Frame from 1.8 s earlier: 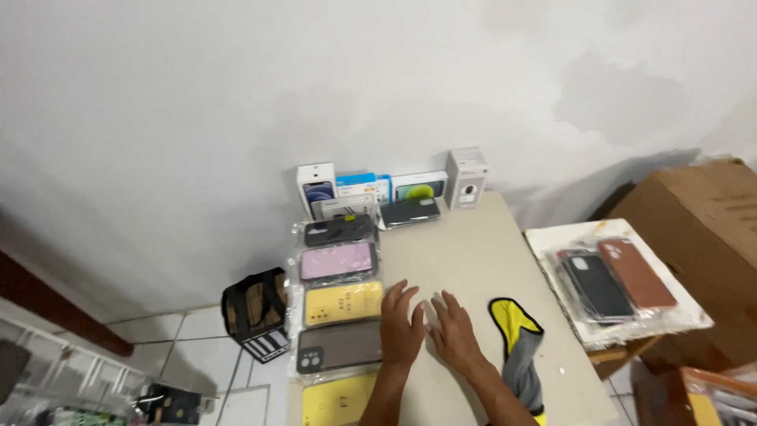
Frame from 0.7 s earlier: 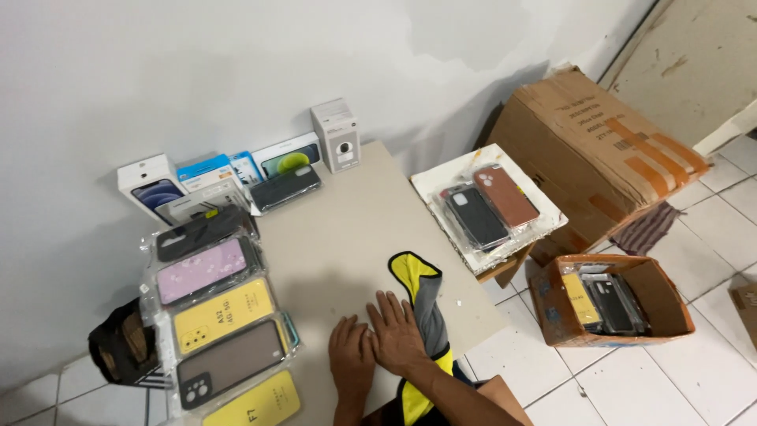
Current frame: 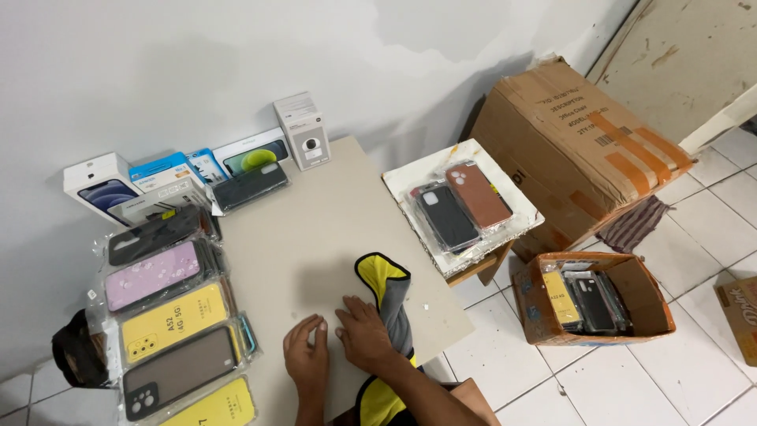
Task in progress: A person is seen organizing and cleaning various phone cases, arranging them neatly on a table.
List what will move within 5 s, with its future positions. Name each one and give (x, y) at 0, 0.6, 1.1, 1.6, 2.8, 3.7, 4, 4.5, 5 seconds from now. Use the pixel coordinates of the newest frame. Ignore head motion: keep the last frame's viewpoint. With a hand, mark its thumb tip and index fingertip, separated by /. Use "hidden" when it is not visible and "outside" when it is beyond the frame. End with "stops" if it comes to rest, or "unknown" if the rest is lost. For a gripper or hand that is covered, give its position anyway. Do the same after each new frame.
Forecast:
black phone case in clear plastic sleeve: (448, 215) (448, 215) (437, 217) (398, 235) (309, 305) stops
left hand: (324, 325)/(322, 318) (433, 247)/(424, 239) (445, 247)/(428, 232) (397, 267)/(379, 250) (315, 346)/(290, 327) (316, 347)/(291, 328) (317, 344)/(292, 327) (317, 347)/(293, 328) (311, 350)/(292, 329)
right hand: (340, 329)/(337, 311) (456, 249)/(462, 227) (451, 253)/(450, 239) (416, 263)/(431, 234) (328, 320)/(330, 304) (331, 321)/(330, 304) stops

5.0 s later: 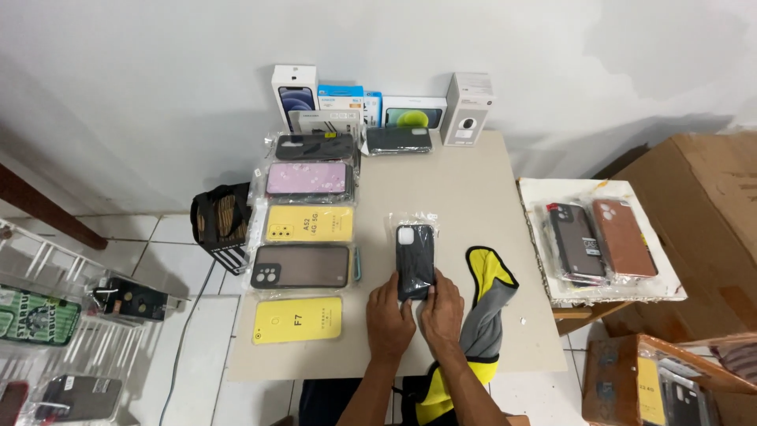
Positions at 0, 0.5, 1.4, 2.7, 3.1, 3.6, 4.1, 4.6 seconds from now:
left hand: (405, 300)/(396, 274) (405, 300)/(395, 272) (407, 298)/(396, 271) (406, 298)/(394, 271) (406, 299)/(394, 272) (407, 299)/(398, 273) (408, 297)/(403, 282) (414, 307)/(413, 290)

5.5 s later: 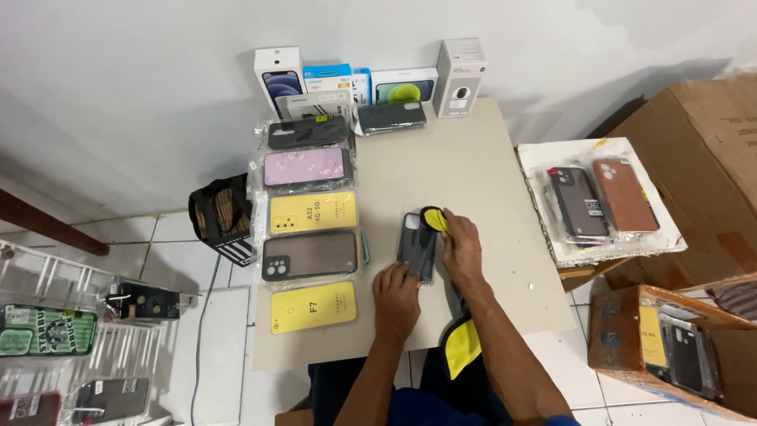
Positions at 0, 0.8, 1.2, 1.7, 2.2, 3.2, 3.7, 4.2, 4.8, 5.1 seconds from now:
yellow and gray cleaning cloth: (457, 301) (450, 315) (465, 331) (449, 294) (458, 321) (478, 341) (449, 304) (461, 335) (483, 297) (483, 297)
left hand: (417, 281)/(418, 276) (416, 285)/(404, 263) (417, 286)/(401, 260) (419, 283)/(412, 269) (420, 281)/(399, 254) (418, 277)/(410, 260) (420, 277)/(402, 251) (418, 279)/(403, 252) (420, 279)/(409, 262) (421, 277)/(416, 255)
right hand: (445, 231)/(444, 209) (420, 255)/(407, 246) (425, 279)/(406, 277) (416, 239)/(412, 218) (419, 264)/(402, 250) (444, 275)/(429, 266) (416, 244)/(407, 228) (431, 278)/(409, 276) (423, 265)/(437, 261) (428, 256)/(433, 249)

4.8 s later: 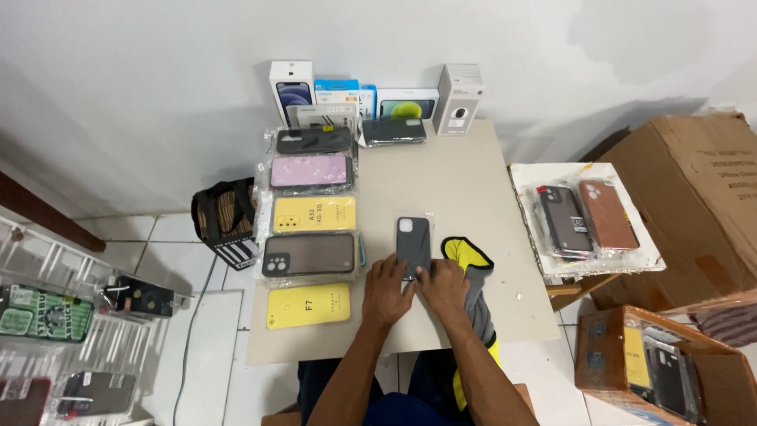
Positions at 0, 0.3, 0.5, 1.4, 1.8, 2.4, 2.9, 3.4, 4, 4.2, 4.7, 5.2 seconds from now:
yellow and gray cleaning cloth: (475, 302) (475, 302) (475, 302) (475, 302) (475, 302) (475, 302) (470, 310) (458, 315) (440, 304) (436, 290) (462, 313) (463, 319)
left hand: (415, 281)/(405, 264) (416, 278)/(412, 256) (418, 272)/(411, 249) (400, 261)/(388, 259) (389, 262)/(391, 267) (381, 268)/(375, 271) (431, 294)/(423, 274) (442, 301)/(429, 270) (432, 303)/(425, 275) (423, 301)/(425, 276) (440, 301)/(427, 263) (412, 271)/(410, 276)
right hand: (418, 269)/(431, 266) (423, 260)/(428, 253) (427, 248)/(418, 246) (408, 260)/(410, 254) (430, 250)/(429, 245) (421, 254)/(425, 249) (431, 251)/(431, 244) (440, 248)/(437, 238) (404, 239)/(397, 241) (412, 218)/(403, 216) (464, 247)/(462, 238) (465, 254)/(461, 249)

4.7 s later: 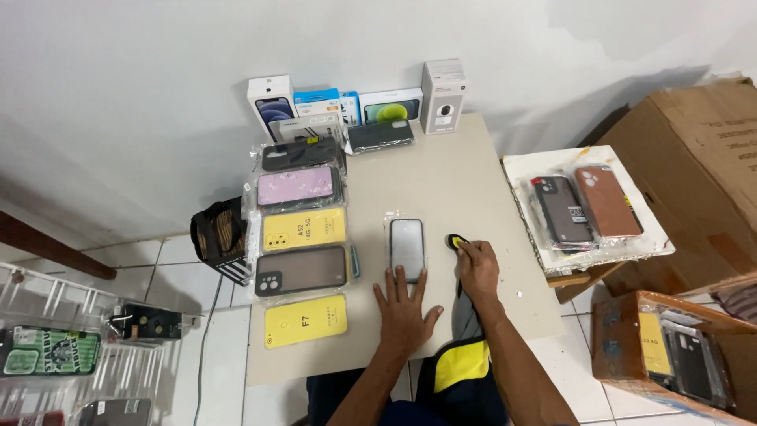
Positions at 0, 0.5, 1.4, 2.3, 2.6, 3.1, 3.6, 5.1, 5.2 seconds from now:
yellow and gray cleaning cloth: (465, 317) (467, 324) (434, 291) (458, 331) (457, 332) (459, 332) (463, 334) (418, 288) (418, 287)
left hand: (441, 308)/(424, 270) (410, 278)/(409, 284) (428, 296)/(421, 268) (399, 291)/(409, 278) (401, 279)/(411, 268) (392, 282)/(396, 280) (414, 300)/(410, 287) (404, 286)/(405, 282) (405, 285)/(405, 282)
right hand: (463, 249)/(459, 240) (464, 256)/(460, 251) (402, 233)/(392, 232) (464, 266)/(460, 262) (465, 265)/(459, 261) (468, 266)/(462, 261) (449, 282)/(455, 261) (399, 222)/(393, 219) (399, 221)/(394, 219)

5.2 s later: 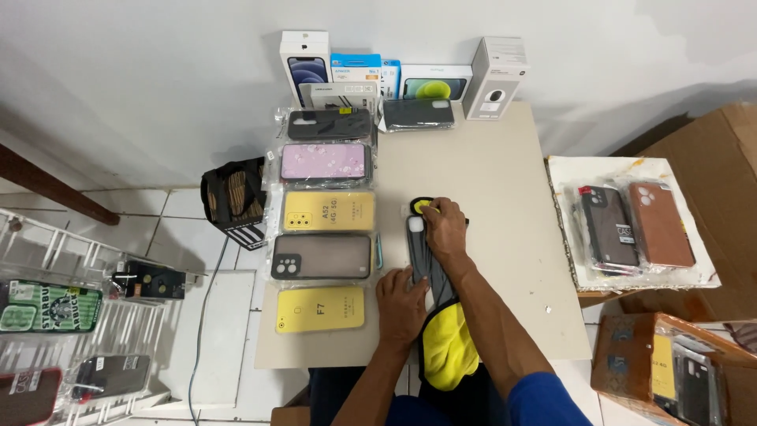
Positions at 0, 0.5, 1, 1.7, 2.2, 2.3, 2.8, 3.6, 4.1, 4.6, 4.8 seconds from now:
black phone case in clear plastic sleeve: (425, 248) (426, 248) (428, 251) (430, 251) (428, 250) (429, 249) (440, 252) (445, 247) (446, 246) (364, 241) (338, 221)
yellow and gray cleaning cloth: (441, 290) (454, 333) (456, 302) (472, 335) (497, 304) stops
left hand: (427, 285)/(427, 281) (425, 285)/(425, 282) (428, 285)/(426, 281) (428, 287)/(427, 283) (426, 287)/(428, 282) (426, 288)/(428, 283) (424, 279)/(403, 257) (435, 268)/(430, 260) (396, 260)/(369, 237) (313, 254)/(311, 239) (286, 228)/(285, 216)
right hand: (427, 212)/(422, 210) (425, 263)/(416, 264) (436, 228)/(429, 223) (441, 272)/(432, 270) (436, 268)/(449, 259) (435, 270)/(450, 259) (444, 277)/(458, 259) (470, 270)/(479, 258) (465, 269)/(467, 248) (400, 243)/(412, 232) (364, 239)/(370, 219)

